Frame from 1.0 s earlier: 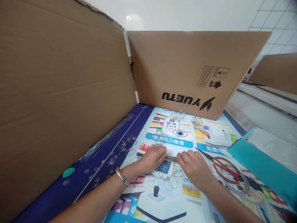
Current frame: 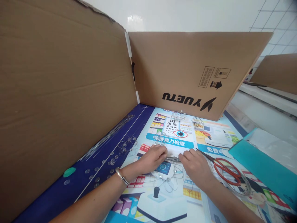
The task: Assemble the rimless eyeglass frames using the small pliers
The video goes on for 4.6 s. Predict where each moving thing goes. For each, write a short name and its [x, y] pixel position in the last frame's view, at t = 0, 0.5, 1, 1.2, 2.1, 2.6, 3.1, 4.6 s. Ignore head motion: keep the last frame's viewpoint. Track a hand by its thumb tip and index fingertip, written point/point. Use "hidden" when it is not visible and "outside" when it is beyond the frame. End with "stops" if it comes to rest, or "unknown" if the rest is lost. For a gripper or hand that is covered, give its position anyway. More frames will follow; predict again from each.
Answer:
small yellow-handled pliers: [177, 160] [177, 160] [181, 156] [180, 152] [179, 155] [175, 155] [183, 151] [176, 156]
small dark metal pliers: [167, 159] [166, 158] [162, 153] [160, 152] [160, 151] [160, 148] [159, 150] [165, 153]
looped wire frame with clear beads: [166, 175] [166, 174] [167, 173] [166, 170] [166, 168] [166, 167] [166, 166] [167, 169]
left hand: [166, 154]/[165, 158] [170, 158]/[170, 160] [167, 153]/[167, 156] [166, 152]/[166, 154] [164, 149]/[166, 151] [163, 147]/[165, 149] [162, 150]/[164, 151] [162, 150]/[162, 151]
right hand: [185, 159]/[181, 158] [185, 158]/[182, 159] [186, 158]/[183, 155] [184, 154]/[181, 150] [186, 157]/[185, 158] [182, 154]/[181, 156] [188, 154]/[186, 153] [184, 156]/[181, 156]

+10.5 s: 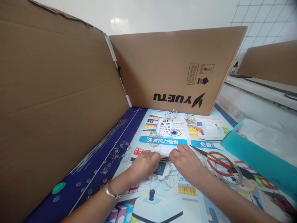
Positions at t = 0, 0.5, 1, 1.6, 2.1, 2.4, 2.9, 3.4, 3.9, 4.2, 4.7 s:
looped wire frame with clear beads: [161, 174] [162, 175] [162, 177] [161, 177] [162, 176] [163, 176] [163, 177] stops
left hand: [156, 158]/[157, 161] [157, 159]/[157, 161] [157, 159]/[157, 160] [156, 159]/[157, 162] [155, 161]/[157, 163] [155, 160]/[156, 162] [154, 160]/[157, 161] [157, 163]/[159, 165] [156, 166]/[159, 164] stops

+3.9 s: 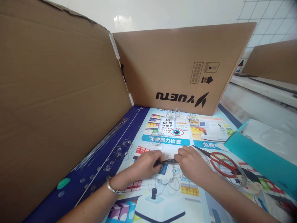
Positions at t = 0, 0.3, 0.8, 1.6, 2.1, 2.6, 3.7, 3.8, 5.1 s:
looped wire frame with clear beads: [167, 178] [167, 179] [167, 179] [164, 181] [163, 180] [162, 181] [162, 181] [162, 181] [160, 178]
left hand: [159, 165]/[162, 163] [159, 164]/[162, 163] [158, 165]/[161, 163] [157, 167]/[160, 165] [156, 166]/[161, 166] [158, 168]/[160, 172] [157, 172]/[156, 175] [155, 172]/[156, 175] [159, 158]/[160, 160]

